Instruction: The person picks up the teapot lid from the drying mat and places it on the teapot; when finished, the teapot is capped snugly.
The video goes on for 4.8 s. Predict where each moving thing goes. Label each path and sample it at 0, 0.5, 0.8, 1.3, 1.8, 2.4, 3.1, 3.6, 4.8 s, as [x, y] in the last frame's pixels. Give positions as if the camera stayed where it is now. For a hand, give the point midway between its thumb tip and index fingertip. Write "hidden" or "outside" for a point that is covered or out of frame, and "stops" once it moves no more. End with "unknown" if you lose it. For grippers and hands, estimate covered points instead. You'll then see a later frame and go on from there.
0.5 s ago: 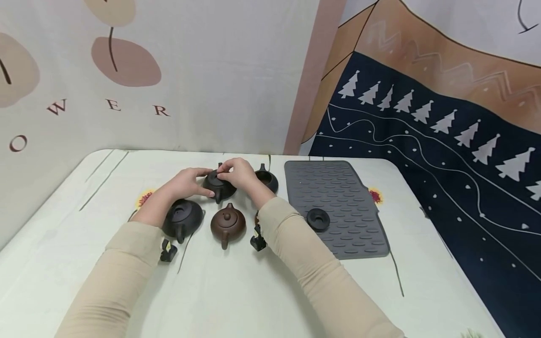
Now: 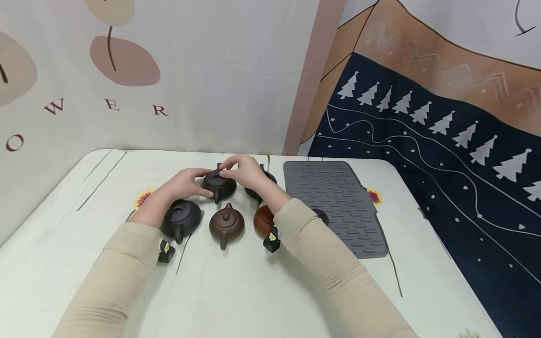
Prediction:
round black teapot lid: [319, 218] [319, 218] [319, 218] [319, 218] [319, 218] [317, 219] [316, 219] [316, 219] [291, 187]
left hand: [204, 183] [204, 183] [204, 183] [203, 181] [218, 171] [244, 177] [249, 183] stops
right hand: [212, 170] [224, 170] [238, 173] [268, 183] [291, 201] [307, 214] [310, 219] [310, 219] [285, 186]

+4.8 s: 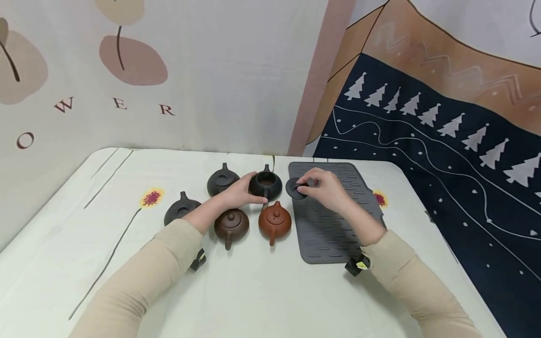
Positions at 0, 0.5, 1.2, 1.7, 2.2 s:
round black teapot lid: [297, 188] [285, 181] [272, 176] [269, 176] [266, 178]
right hand: [291, 187] [278, 179] [265, 174] [262, 173] [258, 175]

